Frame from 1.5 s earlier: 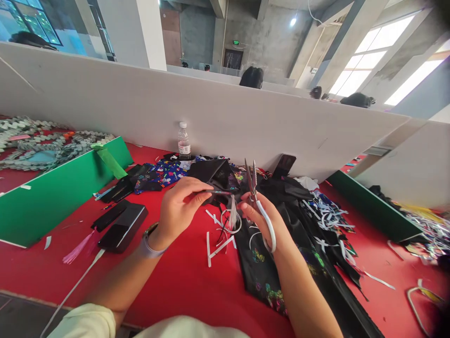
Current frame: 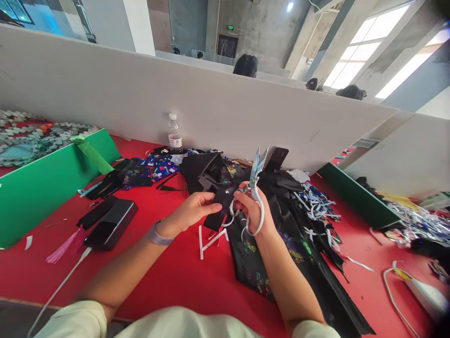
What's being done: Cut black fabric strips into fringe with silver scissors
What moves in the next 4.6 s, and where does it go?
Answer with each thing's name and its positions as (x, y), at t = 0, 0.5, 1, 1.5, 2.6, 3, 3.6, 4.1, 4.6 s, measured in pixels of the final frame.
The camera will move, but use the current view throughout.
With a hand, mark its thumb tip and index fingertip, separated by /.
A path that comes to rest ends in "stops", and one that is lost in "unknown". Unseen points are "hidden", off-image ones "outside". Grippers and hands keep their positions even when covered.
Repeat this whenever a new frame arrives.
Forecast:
silver scissors with white handles: (252, 191) (249, 191) (246, 193) (243, 193) (233, 211) (247, 200) (232, 198) (241, 194) (215, 212)
black fabric strip with white tassel: (219, 204) (217, 201) (214, 207) (209, 205) (202, 192) (202, 194) (207, 207) (216, 200) (101, 212)
left hand: (224, 205)/(225, 206) (220, 205)/(220, 202) (219, 200)/(216, 201) (215, 202)/(207, 190) (205, 198)/(187, 189) (202, 192)/(191, 175) (185, 200)/(173, 206) (206, 214)/(215, 199) (109, 208)/(115, 206)
right hand: (235, 191)/(240, 188) (230, 195)/(236, 188) (225, 202)/(232, 193) (225, 203)/(232, 196) (224, 222)/(231, 209) (232, 209)/(234, 205) (218, 209)/(222, 201) (224, 204)/(229, 196) (211, 218)/(214, 210)

